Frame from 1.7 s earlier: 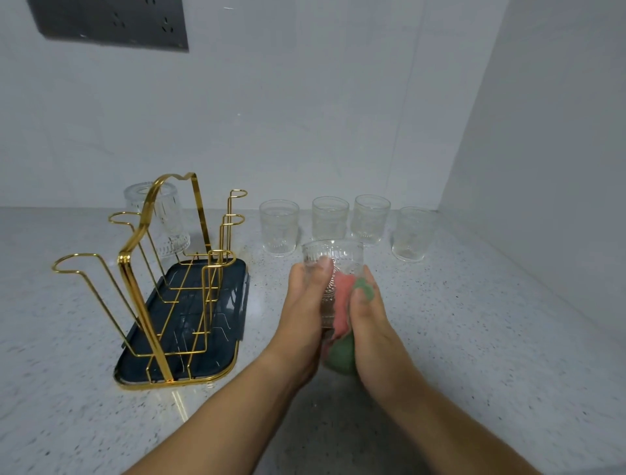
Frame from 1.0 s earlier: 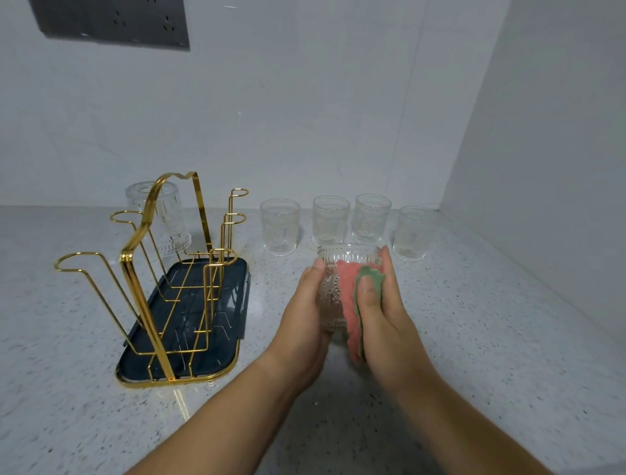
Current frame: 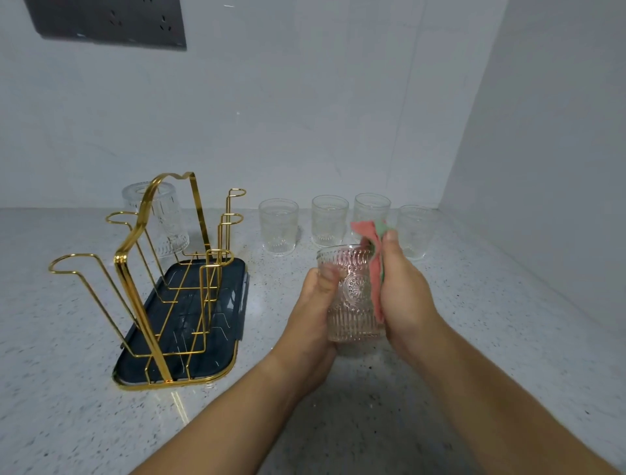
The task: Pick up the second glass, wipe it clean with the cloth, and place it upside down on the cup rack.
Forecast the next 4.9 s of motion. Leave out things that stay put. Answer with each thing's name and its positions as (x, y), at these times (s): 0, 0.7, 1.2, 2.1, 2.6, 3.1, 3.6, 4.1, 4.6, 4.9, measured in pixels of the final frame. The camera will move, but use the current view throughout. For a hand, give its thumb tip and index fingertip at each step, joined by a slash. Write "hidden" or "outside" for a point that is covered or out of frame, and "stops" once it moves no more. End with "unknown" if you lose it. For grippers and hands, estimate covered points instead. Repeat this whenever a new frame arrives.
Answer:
clear embossed glass: (349, 293) (337, 293) (347, 282) (342, 293) (340, 295) (328, 279) (330, 290) (340, 284) (346, 287) (353, 292)
pink and green cloth: (375, 260) (352, 267) (358, 305) (363, 260) (353, 288) (335, 313) (346, 284) (363, 270) (359, 297) (393, 258)
left hand: (342, 260)/(350, 264) (331, 257)/(362, 260) (346, 260)/(357, 273) (312, 261)/(362, 260) (315, 261)/(363, 272) (305, 258)/(361, 278) (314, 260)/(360, 263) (314, 257)/(368, 265) (318, 257)/(370, 272) (349, 264)/(365, 274)
right hand: (390, 234)/(346, 249) (366, 235)/(363, 214) (362, 289)/(343, 272) (379, 234)/(350, 228) (364, 272)/(352, 256) (336, 313)/(362, 260) (357, 266)/(337, 255) (376, 247)/(348, 249) (368, 274)/(351, 264) (414, 232)/(391, 236)

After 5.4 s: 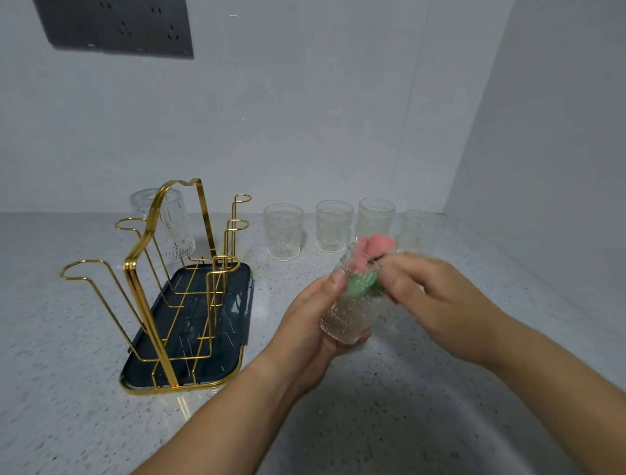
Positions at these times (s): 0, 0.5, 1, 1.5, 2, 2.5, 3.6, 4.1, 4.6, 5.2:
clear embossed glass: (355, 297) (380, 323) (381, 336) (391, 318) (367, 318) (373, 319) (372, 320) (395, 321) (376, 319) (377, 324)
pink and green cloth: (368, 266) (377, 334) (375, 345) (391, 319) (358, 321) (366, 323) (368, 327) (397, 329) (367, 325) (372, 331)
left hand: (350, 272)/(361, 279) (378, 302)/(375, 306) (384, 299)/(385, 315) (370, 288)/(381, 298) (355, 282)/(386, 309) (357, 278)/(376, 310) (347, 279)/(342, 308) (378, 308)/(377, 290) (360, 278)/(383, 316) (359, 278)/(392, 323)
right hand: (374, 270)/(382, 304) (369, 382)/(352, 353) (366, 385)/(349, 368) (381, 344)/(367, 330) (358, 362)/(343, 354) (360, 355)/(349, 359) (353, 359)/(338, 339) (389, 304)/(367, 330) (360, 374)/(348, 358) (366, 360)/(369, 368)

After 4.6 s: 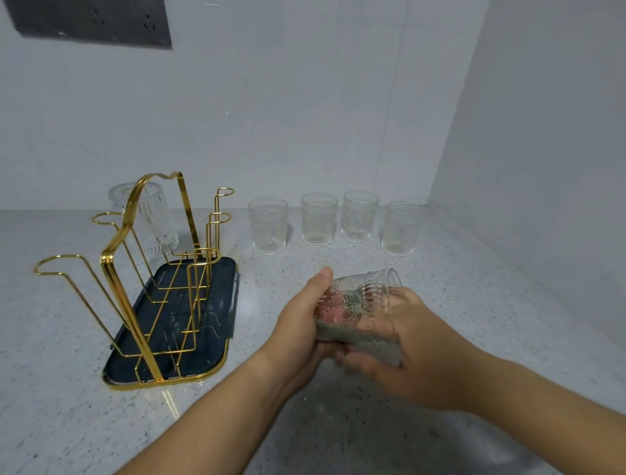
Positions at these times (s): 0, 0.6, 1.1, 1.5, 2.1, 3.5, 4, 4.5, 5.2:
clear embossed glass: (358, 308) (359, 312) (342, 284) (341, 294) (327, 281) (365, 342) (352, 357) (345, 362) (352, 396)
pink and green cloth: (348, 313) (352, 319) (389, 276) (371, 281) (352, 271) (448, 385) (441, 465) (431, 472) (416, 447)
left hand: (342, 268)/(365, 305) (341, 268)/(374, 311) (322, 259)/(328, 279) (327, 260)/(333, 285) (323, 275)/(316, 268) (371, 323)/(347, 315) (325, 304)/(353, 345) (319, 308)/(366, 353) (382, 429)/(376, 371)
right hand: (342, 361)/(331, 345) (348, 347)/(351, 354) (412, 259)/(378, 266) (371, 282)/(375, 272) (361, 235)/(339, 266) (421, 301)/(393, 377) (403, 359)/(383, 408) (408, 354)/(381, 397) (371, 345)/(386, 392)

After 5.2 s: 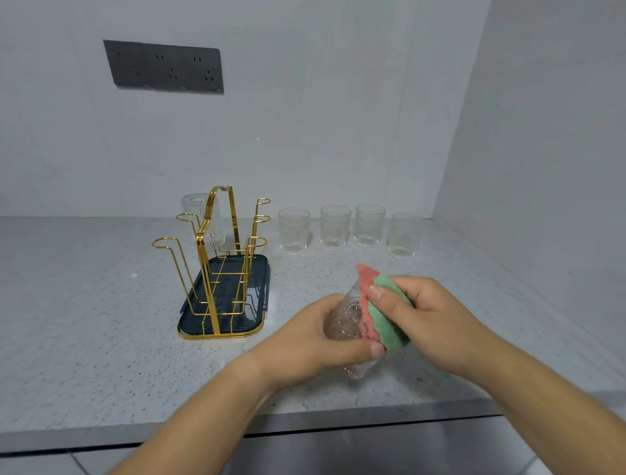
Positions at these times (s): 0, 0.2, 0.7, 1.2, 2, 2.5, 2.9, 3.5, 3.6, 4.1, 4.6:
clear embossed glass: (356, 331) (360, 316) (319, 284) (328, 278) (325, 294) (341, 301) (347, 301) (357, 260) (353, 243) (307, 156) (273, 166)
pink and green cloth: (381, 309) (381, 295) (417, 281) (382, 297) (373, 315) (398, 320) (427, 309) (433, 317) stops
left hand: (375, 349)/(373, 318) (389, 350)/(369, 300) (334, 289)/(339, 272) (365, 300)/(345, 275) (362, 310)/(332, 285) (377, 322)/(343, 289) (373, 321)/(348, 291) (386, 284)/(356, 254) (378, 269)/(351, 234) (299, 123)/(272, 116) (268, 132)/(269, 148)
right hand: (366, 285)/(377, 322) (374, 259)/(378, 303) (459, 260)/(414, 260) (387, 277)/(346, 275) (388, 289)/(348, 286) (410, 292)/(386, 295) (415, 326)/(414, 319) (385, 263)/(341, 270) (384, 245)/(340, 248) (328, 144)/(319, 142) (270, 157)/(287, 131)

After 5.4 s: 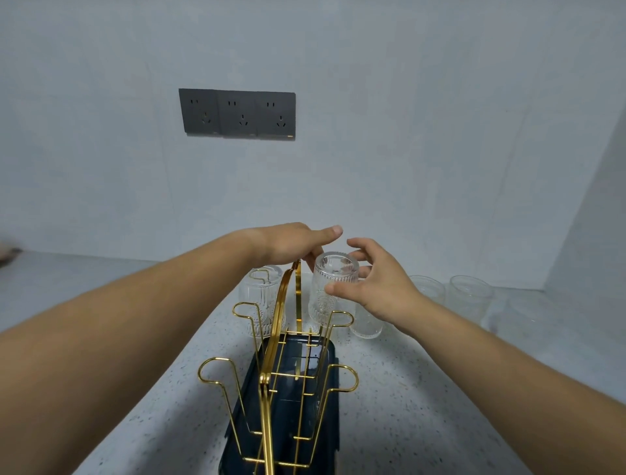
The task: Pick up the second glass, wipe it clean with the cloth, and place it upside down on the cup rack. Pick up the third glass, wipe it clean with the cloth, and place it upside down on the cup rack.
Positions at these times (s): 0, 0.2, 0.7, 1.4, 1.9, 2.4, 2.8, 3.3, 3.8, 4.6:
clear embossed glass: (334, 288) (333, 295) (335, 303) stops
pink and green cloth: outside outside outside outside outside outside outside outside outside (614, 470)
clear embossed glass: (522, 323) (522, 323) (522, 323) (522, 323) (522, 323) (522, 323) outside outside outside outside
left hand: (340, 225)/(328, 272) (339, 231)/(326, 277) (344, 241)/(328, 281) (416, 238)/(392, 243) (497, 313)/(450, 291) (540, 322)/(502, 316) (545, 318)/(532, 323) (542, 379)/(518, 369) (479, 418)/(486, 408) (478, 431)/(505, 428)
right hand: (323, 288)/(345, 238) (324, 298)/(345, 246) (324, 306)/(345, 255) (455, 327)/(463, 298) (507, 358)/(510, 336) (527, 345)/(560, 323) (525, 338)/(539, 322) (549, 405)/(534, 376) outside/(580, 456) outside/(610, 457)

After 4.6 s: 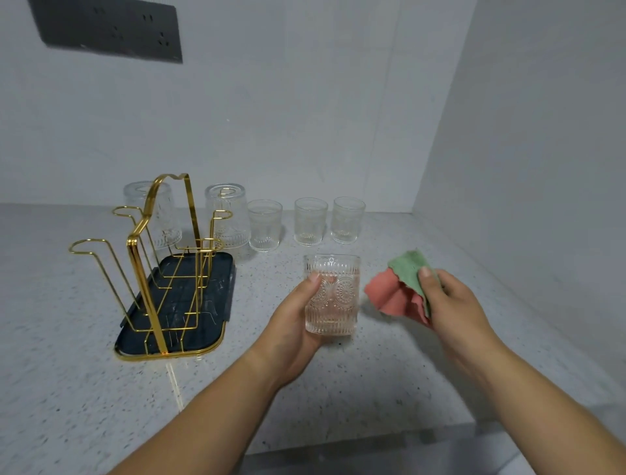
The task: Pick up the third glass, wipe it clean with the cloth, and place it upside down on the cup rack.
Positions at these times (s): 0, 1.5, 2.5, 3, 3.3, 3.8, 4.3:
pink and green cloth: (401, 288) (328, 281) (338, 275) (345, 287) (329, 288) (338, 268) (342, 266)
clear embossed glass: (332, 294) (307, 295) (319, 296) (321, 297) (309, 297) (315, 298) (322, 295)
left hand: (319, 276)/(343, 278) (288, 267)/(331, 268) (296, 271)/(332, 274) (317, 266)/(335, 280) (299, 265)/(334, 274) (297, 268)/(339, 274) (308, 268)/(345, 273)
right hand: (419, 267)/(402, 282) (325, 279)/(335, 241) (332, 270)/(343, 235) (338, 288)/(352, 247) (326, 294)/(332, 252) (333, 265)/(330, 242) (336, 262)/(339, 236)

